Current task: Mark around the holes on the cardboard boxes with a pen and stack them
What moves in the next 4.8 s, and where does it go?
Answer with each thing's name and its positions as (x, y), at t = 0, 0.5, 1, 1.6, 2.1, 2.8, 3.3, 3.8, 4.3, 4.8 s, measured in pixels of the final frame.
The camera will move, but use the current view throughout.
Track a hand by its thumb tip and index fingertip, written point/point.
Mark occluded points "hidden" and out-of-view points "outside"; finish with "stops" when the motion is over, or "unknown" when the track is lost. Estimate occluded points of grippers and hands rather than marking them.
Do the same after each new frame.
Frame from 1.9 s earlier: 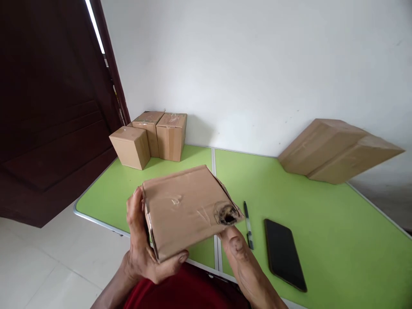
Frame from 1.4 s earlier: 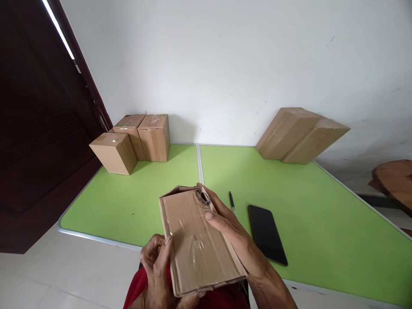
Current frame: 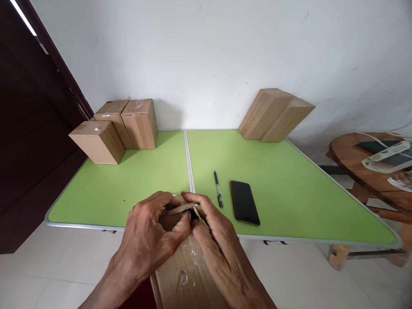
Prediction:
taped cardboard box with torn corner hole: (185, 262) (177, 256) (176, 257) (182, 253) (198, 246) (180, 221) (185, 219) (188, 214) (189, 219) (187, 219)
black and clear pen: (218, 189) (218, 189) (218, 189) (218, 189) (218, 189) (216, 193) (215, 194) (258, 157) (223, 182) (210, 174)
left hand: (181, 213)/(184, 214) (171, 203)/(175, 210) (166, 194)/(169, 205) (175, 197)/(181, 207) (206, 282)/(194, 188) (175, 243)/(184, 180) (178, 249)/(179, 173) (185, 245)/(177, 178) (188, 252)/(180, 198) (185, 247)/(181, 198)
right hand: (193, 216)/(181, 196) (181, 206)/(170, 196) (184, 195)/(168, 192) (188, 201)/(176, 198) (205, 194)/(214, 215) (211, 171)/(211, 187) (212, 188)/(211, 183) (235, 156)/(231, 159) (196, 188)/(194, 185) (191, 184)/(188, 184)

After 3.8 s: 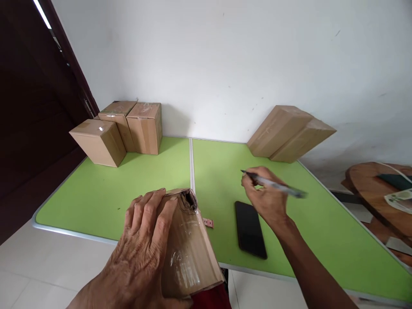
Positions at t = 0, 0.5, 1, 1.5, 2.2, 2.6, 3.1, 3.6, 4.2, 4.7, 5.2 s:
taped cardboard box with torn corner hole: (188, 245) (188, 249) (186, 249) (186, 247) (185, 249) (177, 246) (177, 243) (175, 246) (176, 239) (180, 238) (164, 195)
black and clear pen: (274, 184) (247, 245) (235, 241) hidden hidden (280, 221) (206, 191) (212, 194) stops
black smartphone: (250, 229) (250, 229) (250, 229) (250, 229) (250, 229) (250, 229) (250, 229) (256, 229) (264, 240) hidden hidden
left hand: (180, 281)/(180, 201) (183, 288)/(180, 225) (179, 282)/(181, 224) (176, 278)/(176, 224) (178, 277)/(176, 225) (173, 271)/(169, 208) (175, 262)/(169, 199) (174, 266)/(169, 203) (171, 260)/(173, 202) (173, 258)/(177, 190) (170, 224)/(168, 170)
right hand: (245, 176)/(239, 179) (201, 217)/(201, 217) (196, 212)/(193, 213) (207, 219)/(205, 227) (211, 212)/(211, 216) (226, 181)/(219, 170) (197, 188)/(197, 181) (234, 210)/(251, 214) (238, 228)/(241, 225) (286, 257)/(263, 223) (242, 244)/(173, 226)

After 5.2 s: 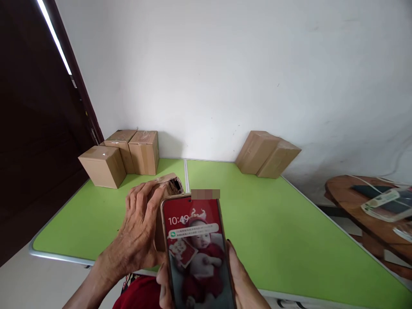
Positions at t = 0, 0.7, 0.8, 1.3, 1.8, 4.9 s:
taped cardboard box with torn corner hole: (163, 206) (168, 210) (171, 210) (175, 213) (173, 206) hidden
black smartphone: hidden (205, 211) (216, 215) (241, 229) (234, 232) (238, 229)
left hand: (169, 234)/(166, 185) (172, 236)/(171, 187) (171, 235)/(170, 187) (171, 236)/(173, 188) (174, 235)/(175, 183) (253, 200)/(240, 185)
right hand: (219, 235)/(171, 230) (227, 218)/(184, 222) (239, 219)/(197, 221) (240, 223)/(240, 232) (240, 229)/(245, 241) unknown

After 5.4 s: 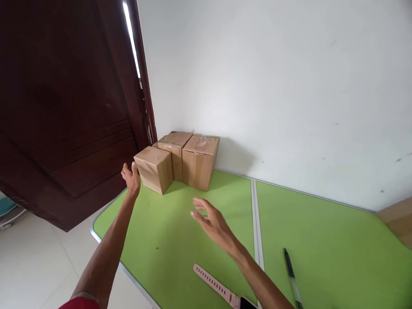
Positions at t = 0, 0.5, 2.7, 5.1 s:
cardboard box with round corner hole: (154, 169) (161, 177) (238, 242) hidden
left hand: (138, 162)/(132, 159) (147, 174)/(147, 172) (192, 247)/(199, 208) outside/(270, 273)
right hand: (191, 207)/(192, 197) (159, 191)/(170, 173) (351, 292)/(281, 232) unknown

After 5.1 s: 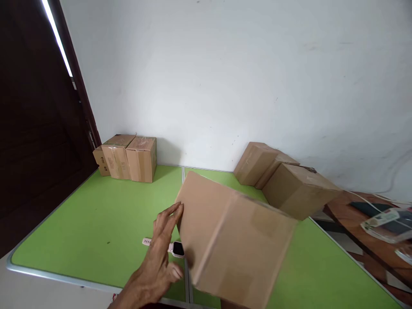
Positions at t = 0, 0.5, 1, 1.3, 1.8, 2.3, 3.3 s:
cardboard box with round corner hole: (232, 240) (185, 220) (179, 236) (172, 234) (155, 238) (191, 263) (216, 292)
left hand: (173, 270)/(179, 206) (135, 224)/(147, 211) (143, 234)/(150, 236) (130, 220)/(137, 221) (117, 261)/(125, 235) (170, 252)/(167, 219) (195, 259)/(205, 234)

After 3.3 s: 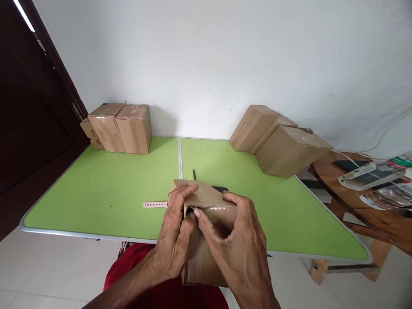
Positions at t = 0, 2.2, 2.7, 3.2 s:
cardboard box with round corner hole: (206, 232) (164, 221) (170, 221) (177, 221)
black and clear pen: (194, 175) (194, 175) (197, 175) (221, 144)
left hand: (189, 210)/(198, 189) (146, 211)/(135, 187) unknown
right hand: (201, 208)/(220, 197) (193, 181)/(195, 174) (192, 181)/(193, 175) (217, 157)/(215, 163)

